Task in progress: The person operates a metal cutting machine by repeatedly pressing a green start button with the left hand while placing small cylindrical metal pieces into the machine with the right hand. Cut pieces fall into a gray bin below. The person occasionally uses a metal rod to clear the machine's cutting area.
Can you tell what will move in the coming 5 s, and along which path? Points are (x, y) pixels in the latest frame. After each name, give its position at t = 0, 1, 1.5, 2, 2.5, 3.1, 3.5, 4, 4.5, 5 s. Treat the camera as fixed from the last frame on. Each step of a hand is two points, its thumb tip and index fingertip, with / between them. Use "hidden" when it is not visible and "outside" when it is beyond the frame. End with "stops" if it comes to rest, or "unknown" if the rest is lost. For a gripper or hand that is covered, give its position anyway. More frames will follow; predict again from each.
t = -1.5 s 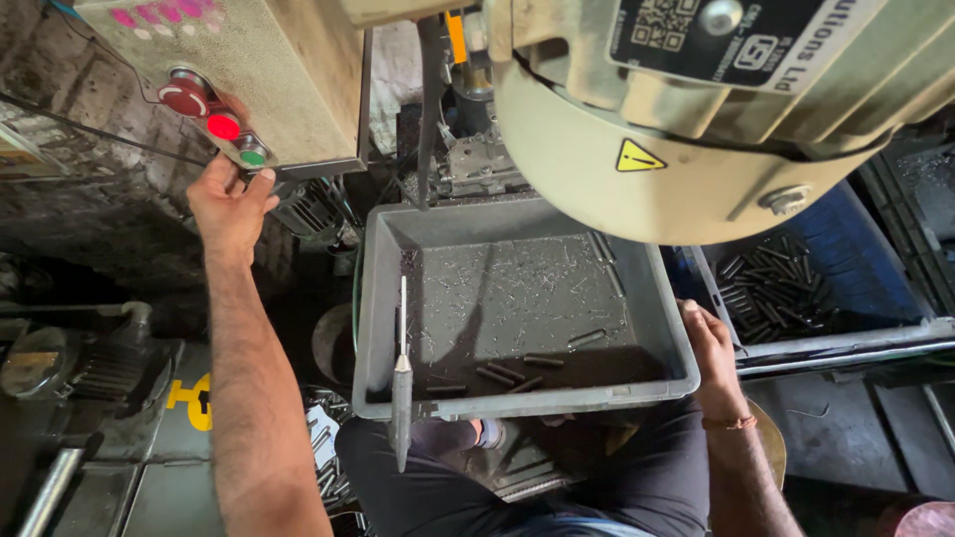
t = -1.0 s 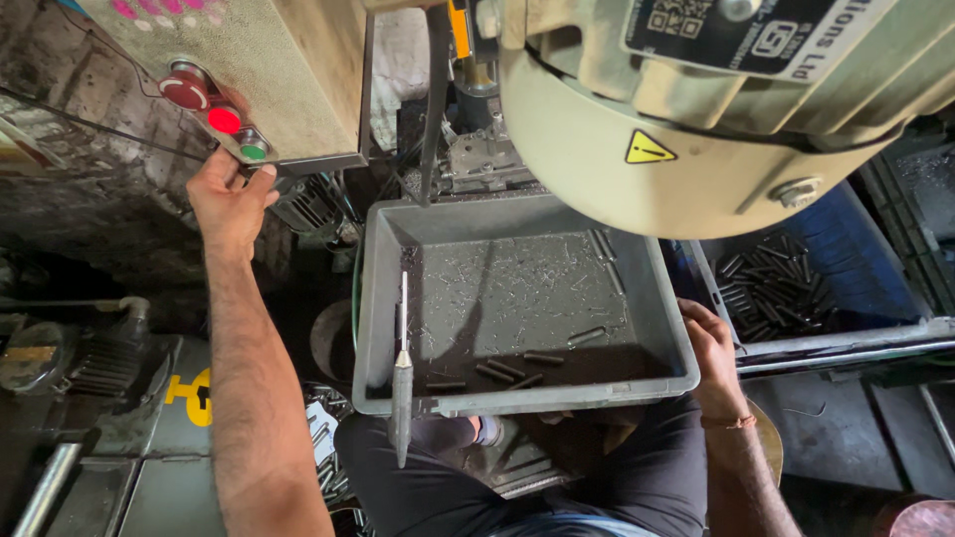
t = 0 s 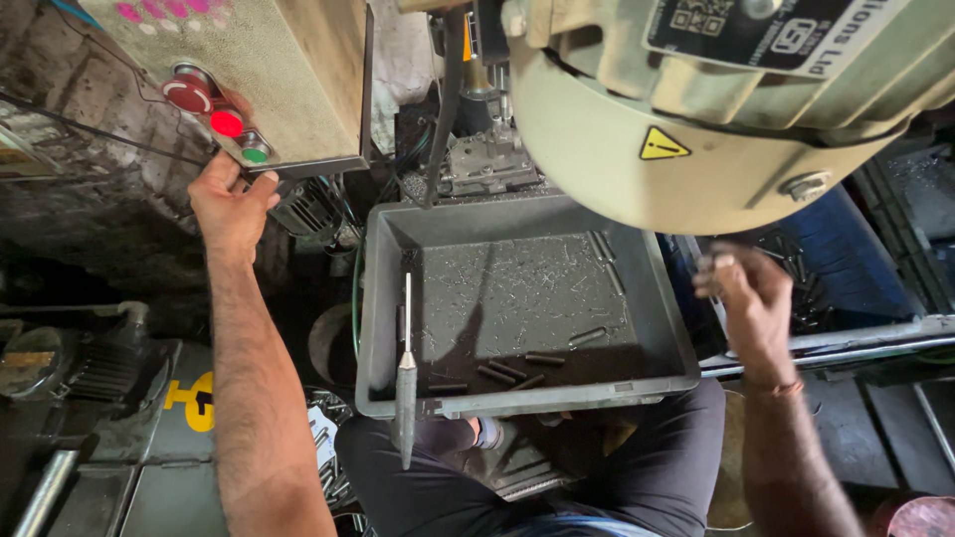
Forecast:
left hand: (274, 175)/(255, 139) (284, 184)/(258, 138) (282, 181)/(260, 141) (283, 183)/(259, 137) (282, 182)/(257, 136) (277, 185)/(254, 136) (279, 180)/(257, 134) (260, 185)/(243, 157) (205, 199)/(185, 170) (198, 221)/(175, 195)
right hand: (723, 258)/(713, 246) (566, 106)/(566, 93) (568, 110)/(568, 96) (581, 113)/(580, 99) (568, 120)/(563, 105) (591, 122)/(588, 103) (571, 126)/(570, 109) (602, 175)/(598, 157) (530, 161)/(521, 144) (477, 162)/(475, 144)

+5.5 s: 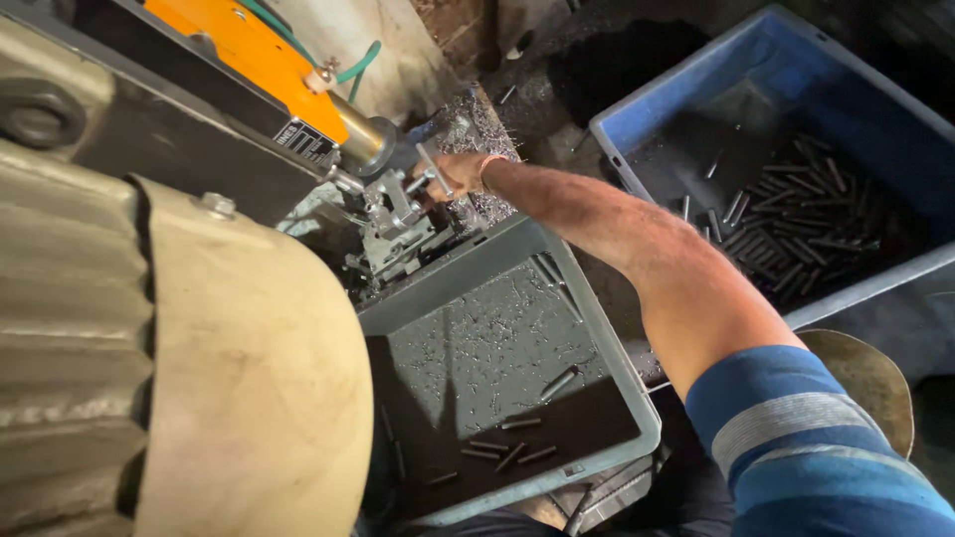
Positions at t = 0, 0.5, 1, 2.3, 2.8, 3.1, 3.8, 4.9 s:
small steel pin: hidden hidden hidden (519, 344) (462, 215) (427, 133) hidden hidden
metal clamp lever: (434, 170) hidden hidden hidden hidden hidden (454, 137) hidden
left hand: (198, 410)/(170, 403) (238, 347)/(214, 341) (236, 343)/(212, 342) (251, 322)/(210, 291) (248, 322)/(212, 296) (252, 324)/(215, 295) stops
right hand: (407, 188)/(402, 185) (551, 133)/(547, 128) (729, 207)/(723, 165) (531, 354)/(522, 341) (439, 129)/(439, 120) (427, 144)/(428, 131) (449, 150)/(439, 135) (446, 107)/(449, 84)

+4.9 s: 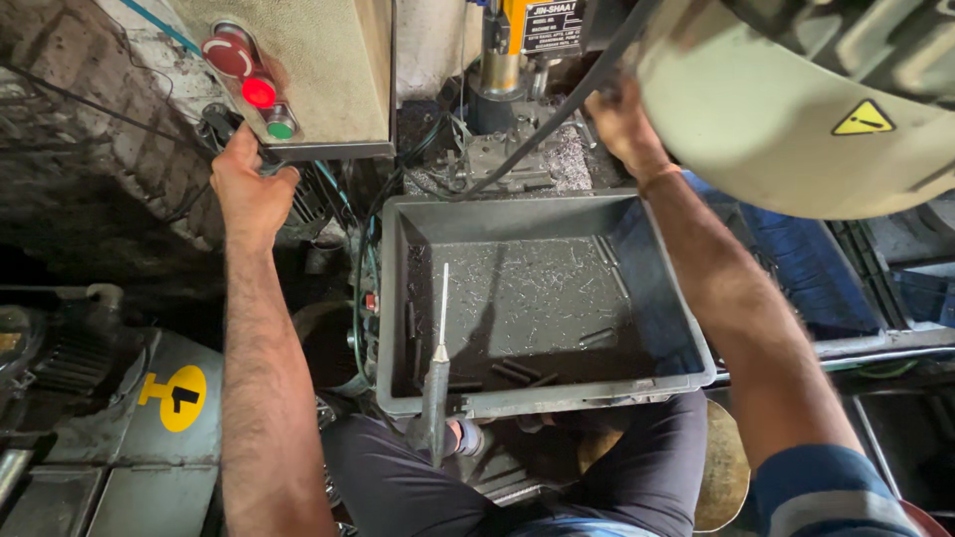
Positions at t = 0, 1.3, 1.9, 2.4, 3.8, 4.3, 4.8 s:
left hand: (292, 167)/(275, 113) (291, 167)/(273, 120) (293, 166)/(274, 116) (301, 142)/(285, 113) (274, 169)/(240, 115) (276, 169)/(243, 115) (278, 168)/(249, 113)
right hand: (578, 90)/(585, 76) (613, 82)/(617, 63) (571, 74)/(570, 111) (566, 79)/(570, 87) (657, 335)/(652, 327) (638, 357)/(647, 336) (643, 355)/(652, 338)

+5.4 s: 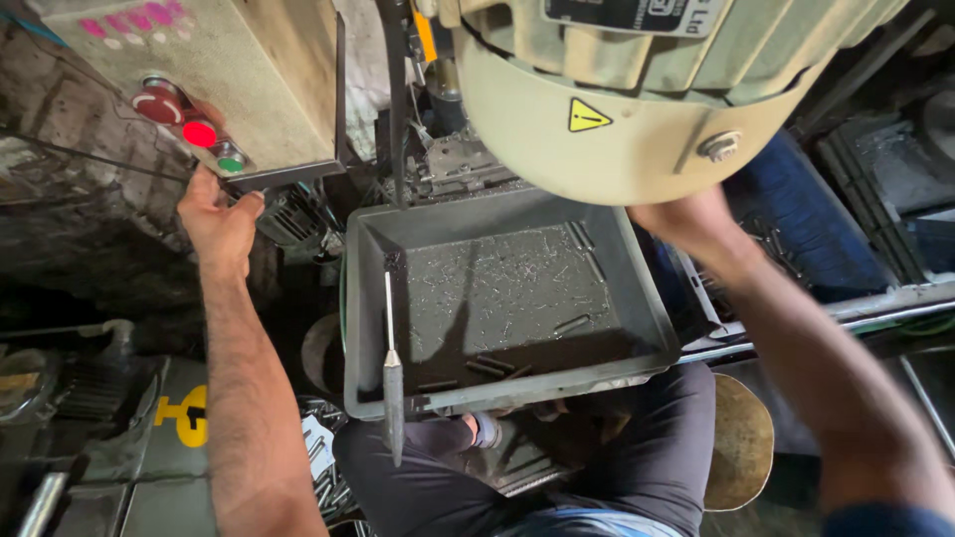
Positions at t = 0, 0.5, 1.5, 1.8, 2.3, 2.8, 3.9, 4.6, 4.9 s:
right hand: (628, 176)/(628, 153) (550, 106)/(551, 89) (546, 98)/(549, 81) (542, 96)/(545, 78) (560, 95)/(564, 78) (556, 104)/(559, 88) unknown

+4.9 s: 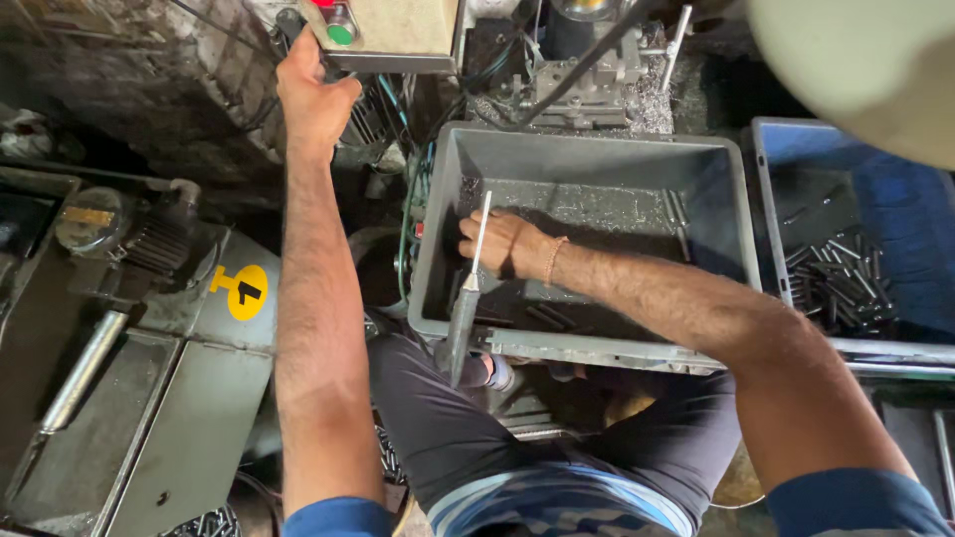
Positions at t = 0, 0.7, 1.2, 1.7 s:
right hand: (485, 259)/(475, 251) (591, 238)/(583, 229) (658, 46)/(661, 37) (619, 54)/(622, 42)

